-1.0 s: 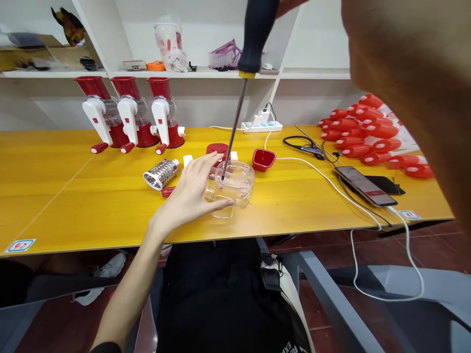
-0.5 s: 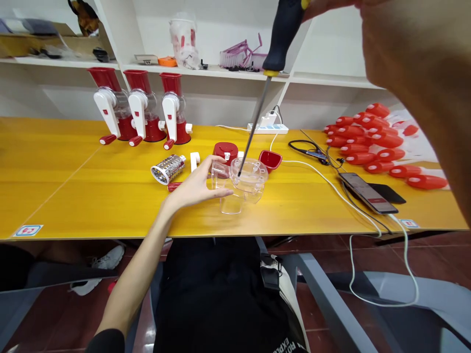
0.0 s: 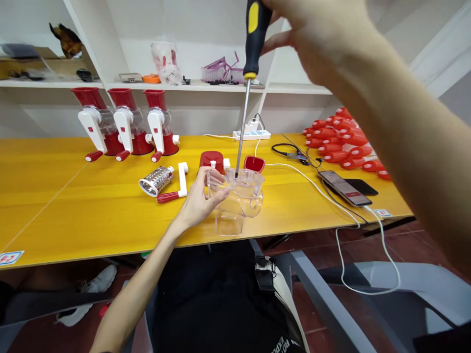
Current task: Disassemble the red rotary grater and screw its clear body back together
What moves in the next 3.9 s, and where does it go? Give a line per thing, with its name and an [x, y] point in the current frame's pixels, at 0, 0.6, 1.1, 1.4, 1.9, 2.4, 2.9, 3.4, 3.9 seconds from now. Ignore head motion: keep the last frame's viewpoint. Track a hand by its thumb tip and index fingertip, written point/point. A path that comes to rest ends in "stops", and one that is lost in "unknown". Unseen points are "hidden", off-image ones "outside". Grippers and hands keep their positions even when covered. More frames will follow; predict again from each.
black and yellow screwdriver: [249, 78] [255, 79] [252, 78] [253, 82] [250, 99] [246, 101] [250, 96] [253, 98] [257, 97]
left hand: [230, 189]/[219, 177] [233, 193]/[224, 181] [233, 191]/[224, 181] [232, 192]/[222, 178] [232, 197]/[220, 177] [232, 197]/[220, 177] [232, 197]/[220, 176] [236, 195]/[238, 184] [236, 193]/[239, 180]
right hand: outside [265, 14]/outside [268, 8]/outside [267, 6]/[264, 5] outside/[270, 1] outside/[254, 13] [269, 5]/[266, 11] [283, 25]/[258, 21] [302, 25]/[275, 13]

